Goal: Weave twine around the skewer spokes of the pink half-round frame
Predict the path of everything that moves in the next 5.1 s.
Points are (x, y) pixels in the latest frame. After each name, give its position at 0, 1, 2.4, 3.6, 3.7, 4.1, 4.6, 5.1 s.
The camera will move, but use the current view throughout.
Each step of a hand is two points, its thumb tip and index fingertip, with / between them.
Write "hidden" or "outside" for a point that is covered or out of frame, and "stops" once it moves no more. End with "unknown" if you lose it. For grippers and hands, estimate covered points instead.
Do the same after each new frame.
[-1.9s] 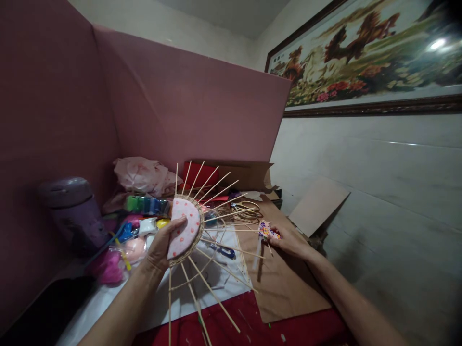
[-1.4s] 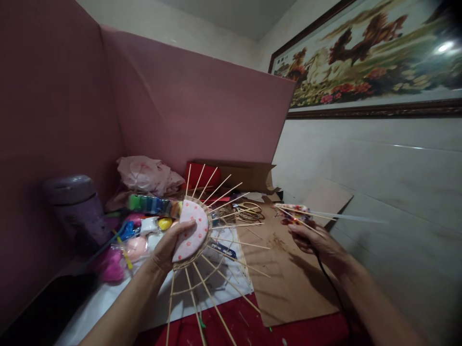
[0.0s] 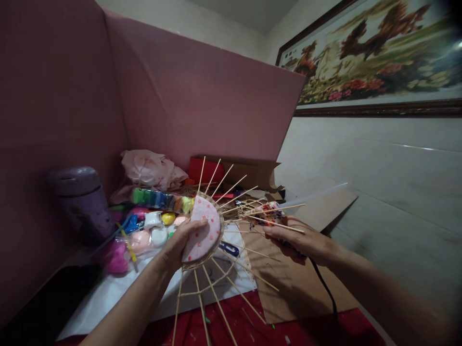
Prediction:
right hand: (264, 226)/(280, 241) (265, 227)/(280, 243) (266, 232)/(284, 247) stops

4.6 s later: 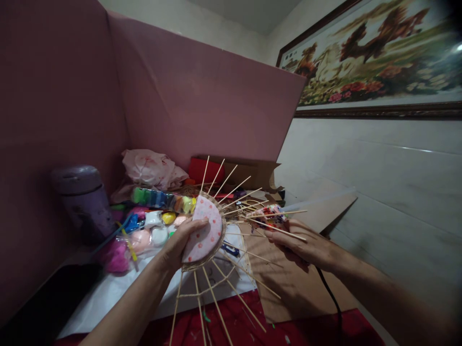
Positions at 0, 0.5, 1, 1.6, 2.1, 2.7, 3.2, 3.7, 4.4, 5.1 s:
pink half-round frame with skewer spokes: (208, 232) (208, 232) (208, 231) (208, 232) (208, 232) (208, 232) (208, 231) (202, 229) (193, 222) (204, 232)
floral-patterned hot glue gun: (274, 219) (275, 219) (274, 219) (275, 219) (275, 219) (278, 219) (279, 218) (302, 206) (279, 243) (285, 242)
tan twine strand: (243, 241) (244, 241) (243, 241) (244, 241) (244, 241) (244, 241) (244, 241) (241, 240) (232, 237) (247, 244)
left hand: (209, 223)/(211, 221) (209, 222)/(211, 221) (208, 222)/(211, 221) (207, 222)/(210, 221) (208, 221)/(211, 222) (208, 222)/(211, 222) (208, 222)/(211, 222) (202, 219)/(206, 221) (192, 213)/(197, 213) (203, 220)/(209, 221)
right hand: (268, 229)/(286, 248) (268, 229)/(284, 248) (267, 230)/(284, 247) (268, 231)/(286, 249) (268, 230)/(285, 247) (269, 230)/(287, 249) (269, 229)/(288, 249) (290, 213)/(288, 223) (280, 232)/(276, 228) (234, 233)/(231, 228)

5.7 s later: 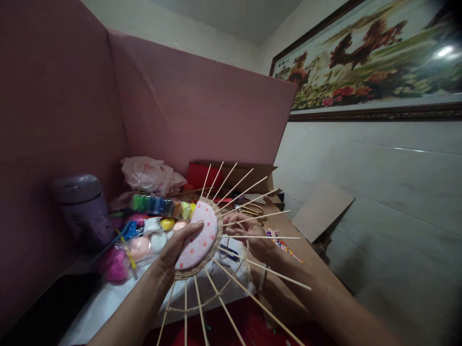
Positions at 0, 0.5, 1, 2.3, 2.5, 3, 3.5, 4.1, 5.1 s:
right hand: (228, 231)/(230, 228) (239, 220)/(238, 225) (244, 218)/(245, 222) (246, 218)/(252, 224) (246, 217)/(250, 223) (245, 217)/(250, 223) (247, 216)/(250, 224) (246, 218)/(249, 222) (247, 220)/(249, 224)

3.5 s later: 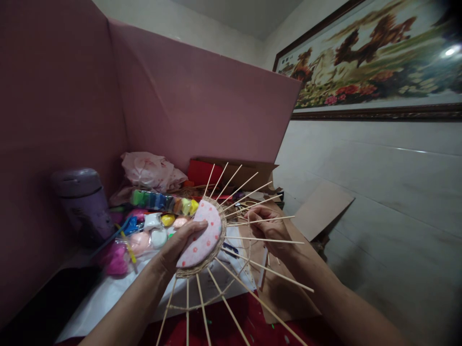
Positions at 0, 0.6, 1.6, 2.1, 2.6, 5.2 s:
tan twine strand: (250, 249) (250, 249) (250, 248) (250, 238) (247, 232) hidden
left hand: (207, 224)/(211, 224) (207, 225)/(211, 224) (207, 225)/(213, 226) (206, 225)/(212, 228) (206, 225)/(211, 224) (213, 232)/(216, 218)
right hand: (248, 213)/(251, 221) (247, 215)/(251, 219) (248, 217)/(250, 221) (256, 207)/(255, 205) (278, 187)/(277, 183) unknown

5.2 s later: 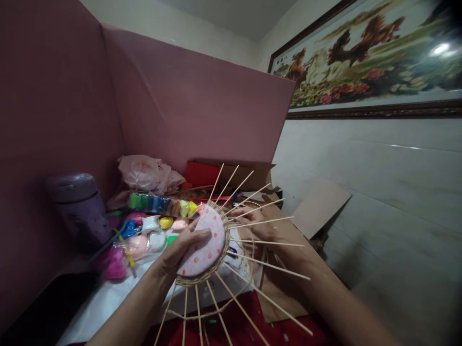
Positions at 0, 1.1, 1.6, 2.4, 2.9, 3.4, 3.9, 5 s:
pink half-round frame with skewer spokes: (207, 244) (200, 238) (209, 246) stops
floral-patterned hot glue gun: hidden (295, 221) (303, 213) (275, 213) (275, 212) (275, 212) (274, 212) (286, 203)
tan twine strand: hidden (240, 245) (248, 256) stops
left hand: (211, 233)/(214, 219) (204, 227)/(206, 222) (215, 236)/(214, 233) stops

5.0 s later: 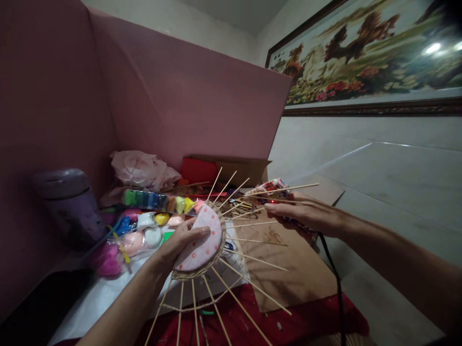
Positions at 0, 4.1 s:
tan twine strand: (241, 252) (252, 246)
left hand: (210, 230)/(210, 228) (210, 232)/(215, 215)
right hand: (266, 205)/(274, 218) (247, 211)/(248, 220)

